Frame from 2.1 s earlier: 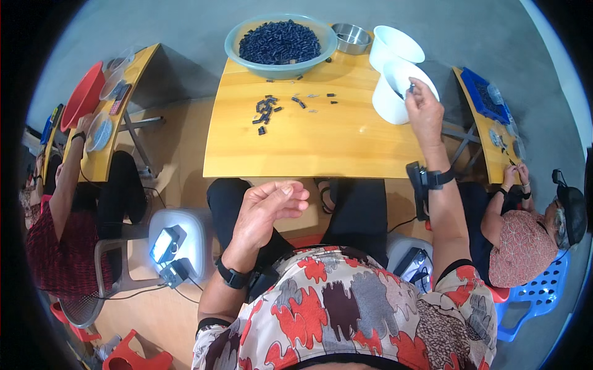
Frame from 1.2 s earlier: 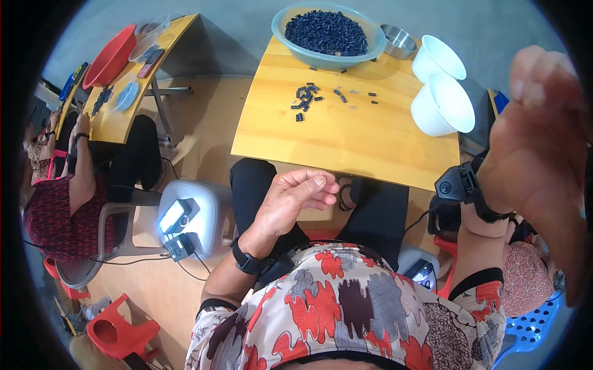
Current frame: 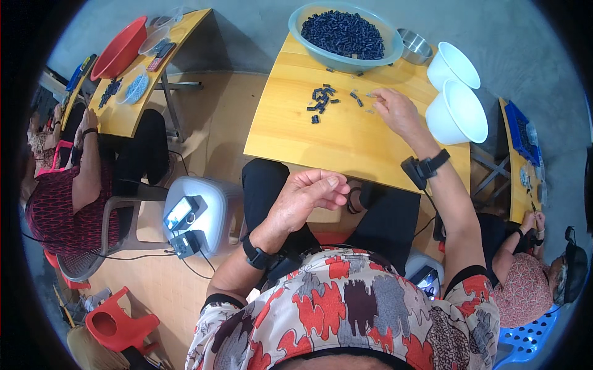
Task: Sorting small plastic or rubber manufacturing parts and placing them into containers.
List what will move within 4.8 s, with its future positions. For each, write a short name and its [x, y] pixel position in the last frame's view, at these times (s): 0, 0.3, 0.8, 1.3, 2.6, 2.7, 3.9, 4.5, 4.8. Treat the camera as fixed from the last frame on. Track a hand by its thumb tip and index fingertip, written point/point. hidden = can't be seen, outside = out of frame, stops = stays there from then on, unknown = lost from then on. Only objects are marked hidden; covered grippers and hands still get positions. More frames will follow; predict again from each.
small dark plastic sleeve: [353, 94] [353, 94] [352, 95] [349, 100] [325, 154] [323, 155] [324, 163] [324, 162] [336, 172]
tiny clear plastic insert: hidden hidden hidden hidden hidden hidden hidden [352, 138] [356, 171]
left hand: [333, 180]/[342, 182] [326, 178]/[334, 180] [325, 174]/[335, 177] [325, 158]/[333, 159] [317, 156]/[323, 152] [315, 157]/[322, 154] [314, 161]/[322, 165] [319, 167]/[323, 158] [327, 177]/[336, 164]
right hand: [375, 106]/[372, 96] [368, 88]/[360, 78] [359, 99]/[358, 94] [352, 109]/[356, 108] [332, 138]/[332, 133] [328, 122]/[326, 117] [355, 115]/[357, 112] [356, 140]/[354, 136] [358, 175]/[358, 167]

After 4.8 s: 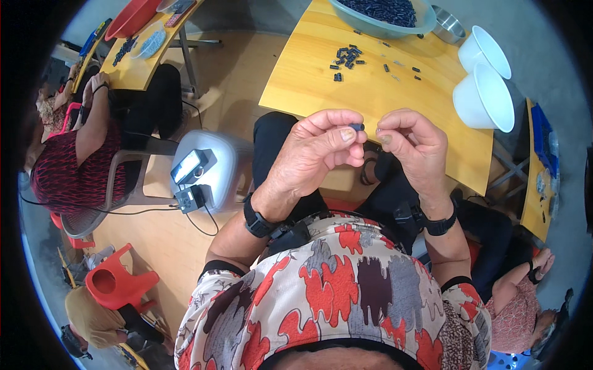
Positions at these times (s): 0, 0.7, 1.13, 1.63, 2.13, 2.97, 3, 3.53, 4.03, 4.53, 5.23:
small dark plastic sleeve: [357, 127] [376, 150] [373, 150] [374, 149] [374, 149] [357, 142] [355, 142] [344, 130] [344, 130] [342, 128] hidden
tiny clear plastic insert: [378, 130] [387, 150] [381, 152] [379, 149] [377, 149] [359, 141] [357, 141] [346, 130] [346, 130] [344, 128] hidden
left hand: [346, 132]/[357, 120] [369, 158]/[378, 145] [365, 155]/[374, 146] [361, 151]/[374, 146] [359, 150]/[374, 147] [349, 151]/[358, 148] [347, 150]/[355, 147] [337, 137]/[345, 133] stops
right hand: [380, 136]/[381, 127] [388, 156]/[387, 150] [389, 154]/[389, 147] [381, 157]/[377, 142] [384, 152]/[384, 144] [377, 126]/[375, 121] [378, 119]/[376, 113] [395, 75]/[396, 73] [377, 71]/[379, 70] [356, 72]/[357, 68] [343, 85]/[342, 78]

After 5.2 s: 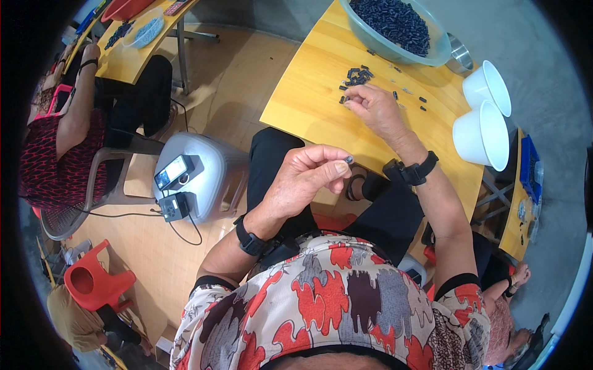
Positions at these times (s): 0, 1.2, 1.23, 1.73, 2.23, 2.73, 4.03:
small dark plastic sleeve: hidden [369, 141] [372, 144] [403, 180] [380, 178] [366, 159] [383, 175]
small dark plastic sleeve: [343, 101] [422, 140] [424, 143] [425, 176] [382, 136] [371, 113] [378, 121]
small dark plastic sleeve: [345, 97] hidden hidden hidden hidden hidden [396, 182]
tiny clear plastic insert: hidden [371, 140] [375, 143] [405, 179] [382, 178] [368, 158] hidden
right hand: [350, 107]/[350, 99] [424, 145]/[419, 134] [426, 148]/[421, 137] [424, 182]/[427, 171] [385, 141]/[384, 136] [374, 118]/[374, 112] [399, 173]/[395, 160]

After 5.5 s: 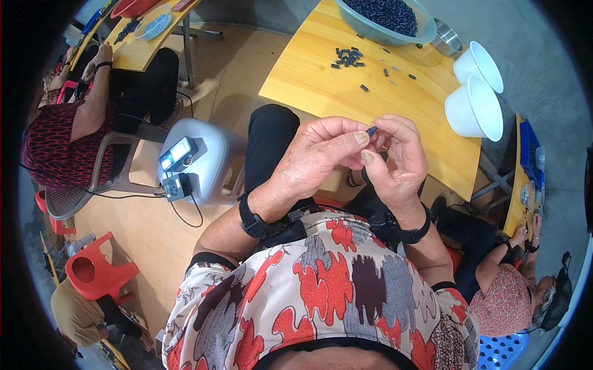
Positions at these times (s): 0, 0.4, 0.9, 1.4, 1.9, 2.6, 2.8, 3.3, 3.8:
small dark plastic sleeve: [370, 132] [370, 133] [375, 143] [381, 139] [386, 135] hidden hidden hidden hidden
small dark plastic sleeve: [373, 129] [376, 128] [378, 140] [384, 134] [390, 129] hidden hidden hidden hidden
left hand: [360, 135]/[370, 137] [360, 139]/[371, 137] [366, 143]/[376, 145] [365, 137]/[376, 143] [365, 127]/[378, 135] [347, 121]/[358, 128] [341, 118]/[352, 124] [335, 113]/[346, 119] [336, 109]/[345, 115]
right hand: [367, 149]/[380, 123] [360, 151]/[379, 120] [365, 147]/[379, 129] [365, 143]/[373, 127] [380, 136]/[392, 120] [432, 99]/[435, 88] [378, 97]/[380, 90] [366, 86]/[368, 78] [366, 72]/[367, 70]

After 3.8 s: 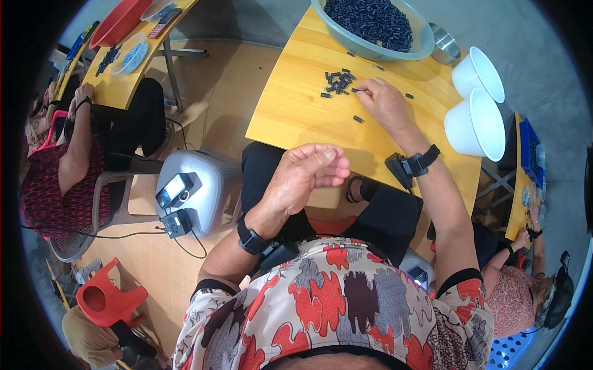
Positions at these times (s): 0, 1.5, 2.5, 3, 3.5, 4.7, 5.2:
small dark plastic sleeve: [356, 90] [345, 151] [342, 149] [340, 151] [343, 157] [356, 185] [355, 184]
tiny clear plastic insert: [389, 108] [389, 108] [389, 104] [392, 110] [385, 122] [363, 180] [374, 175]
left hand: [328, 151]/[339, 155] [337, 156]/[344, 148] [333, 153]/[340, 150] [332, 153]/[339, 151] [335, 159]/[342, 156] [348, 183]/[356, 175] [346, 181]/[355, 174]
right hand: [359, 95]/[360, 92] [350, 155]/[349, 147] [390, 105]/[392, 102] [395, 113]/[395, 110] [388, 125]/[384, 120] [367, 179]/[364, 171] [376, 174]/[374, 166]

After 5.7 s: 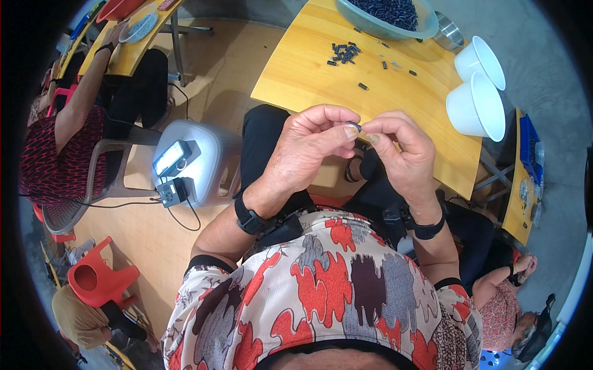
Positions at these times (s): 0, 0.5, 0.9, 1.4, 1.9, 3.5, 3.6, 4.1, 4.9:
small dark plastic sleeve: [355, 126] [356, 129] [358, 138] [361, 138] [362, 138] [355, 132] [357, 134] [360, 132] [349, 126]
tiny clear plastic insert: [363, 129] [365, 130] [361, 137] hidden hidden [356, 131] [358, 133] [361, 132] [351, 125]
left hand: [348, 131]/[354, 120] [351, 137]/[353, 109] [355, 148]/[356, 117] [358, 148]/[359, 119] [359, 147]/[359, 120] [349, 139]/[350, 122] [350, 139]/[351, 123] [352, 138]/[358, 130] [343, 131]/[348, 128]
right hand: [369, 136]/[368, 130] [369, 134]/[368, 128] [366, 138]/[363, 132] [367, 138]/[362, 134] [367, 139]/[360, 134] [359, 138]/[357, 128] [359, 138]/[356, 128] [364, 135]/[361, 129] [391, 97]/[390, 94]

